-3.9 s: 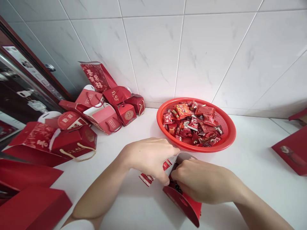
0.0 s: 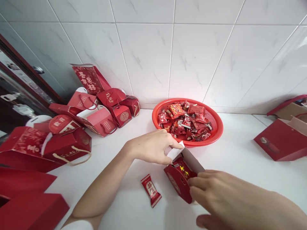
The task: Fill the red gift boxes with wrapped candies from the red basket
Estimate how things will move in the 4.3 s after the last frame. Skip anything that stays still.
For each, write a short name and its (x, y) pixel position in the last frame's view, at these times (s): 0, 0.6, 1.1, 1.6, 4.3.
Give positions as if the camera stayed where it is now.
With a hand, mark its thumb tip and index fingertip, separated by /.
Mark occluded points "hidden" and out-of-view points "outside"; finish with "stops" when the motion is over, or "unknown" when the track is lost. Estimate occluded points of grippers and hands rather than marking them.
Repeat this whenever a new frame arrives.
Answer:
red gift box with gold rope handles: (183, 176) (175, 180) (168, 184) (173, 177) (181, 182)
red wrapped candy with a cream label: (151, 190) (151, 190) (151, 190) (147, 181) (179, 169)

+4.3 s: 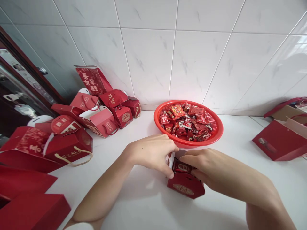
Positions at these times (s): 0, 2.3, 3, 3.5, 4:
red gift box with gold rope handles: (185, 180) (185, 194) (184, 190) (189, 192) (176, 190)
left hand: (171, 178)/(173, 166) (167, 188)/(167, 179) (165, 182)/(168, 176) (176, 194)/(169, 187) (166, 186)/(164, 180)

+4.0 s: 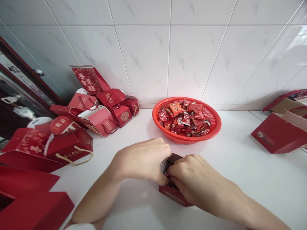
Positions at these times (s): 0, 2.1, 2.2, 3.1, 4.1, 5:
red gift box with gold rope handles: (175, 184) (176, 166) (176, 166) (180, 171) (177, 169) (177, 170)
left hand: (164, 181)/(163, 175) (172, 154)/(174, 149) (171, 168)/(174, 148) (178, 172)/(171, 167) (168, 165)/(164, 154) (172, 173)/(167, 158)
right hand: (170, 181)/(183, 191) (194, 152)/(193, 164) (194, 152)/(197, 165) (193, 160)/(198, 161) (191, 168)/(192, 170) (189, 169)/(189, 166)

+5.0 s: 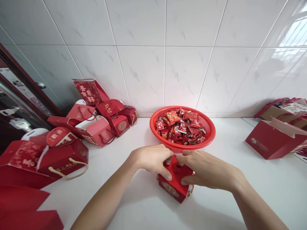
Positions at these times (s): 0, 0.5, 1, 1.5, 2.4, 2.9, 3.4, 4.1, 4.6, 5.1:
red gift box with gold rope handles: (176, 180) (175, 180) (175, 180) (179, 178) (242, 157) (244, 144) (252, 145) stops
left hand: (170, 183)/(165, 167) (170, 183)/(166, 168) (171, 184)/(177, 169) (176, 184)/(172, 170) (180, 187)/(184, 167) (178, 182)/(181, 166) (177, 180)/(178, 165) (177, 176)/(177, 161) (175, 171)/(177, 156) (140, 116)/(141, 116)
right hand: (187, 178)/(187, 176) (187, 179)/(187, 176) (188, 181)/(186, 176) (190, 188)/(185, 168) (246, 161)/(241, 144) (254, 143)/(254, 132) (220, 145)/(217, 142) (219, 149)/(223, 159) (205, 175)/(222, 185) (188, 189)/(190, 198)

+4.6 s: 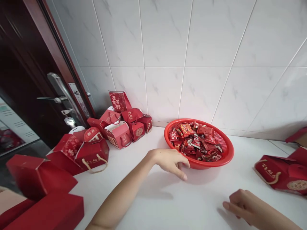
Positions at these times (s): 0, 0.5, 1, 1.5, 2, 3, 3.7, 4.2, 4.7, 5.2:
red gift box with red cord handles and white lining: (132, 116) (132, 116) (132, 116) hidden hidden (200, 186) (195, 192) (185, 187) (184, 191) (180, 189)
left hand: (187, 184)/(189, 170) (157, 125)/(158, 125) (149, 118)/(147, 115) unknown
right hand: (220, 198)/(241, 215) (199, 209)/(201, 221) (196, 197)/(198, 209) (197, 198)/(197, 205) (197, 199)/(198, 204) (214, 171)/(213, 179) (213, 193)/(202, 172) (209, 196)/(199, 173) (208, 198)/(198, 174) (206, 206)/(199, 176)

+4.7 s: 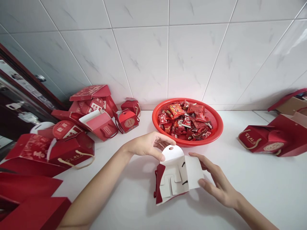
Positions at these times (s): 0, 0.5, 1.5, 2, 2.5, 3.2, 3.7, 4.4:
red gift box with red cord handles and white lining: (174, 177) (169, 176) (173, 170) (173, 169) (171, 171) (169, 172) (167, 169) (165, 169)
left hand: (166, 163)/(176, 148) (171, 154)/(177, 148) (168, 156)/(172, 152) (175, 169)/(174, 154) (158, 156)/(174, 168) (156, 180)/(170, 155) (163, 167)/(175, 149) (167, 146)/(170, 142)
right hand: (197, 176)/(188, 154) (196, 184)/(189, 156) (200, 180)/(193, 154) (198, 179)/(193, 154) (197, 180)/(192, 154) (195, 178)/(190, 155) (202, 162)/(196, 149) (192, 116)/(190, 115)

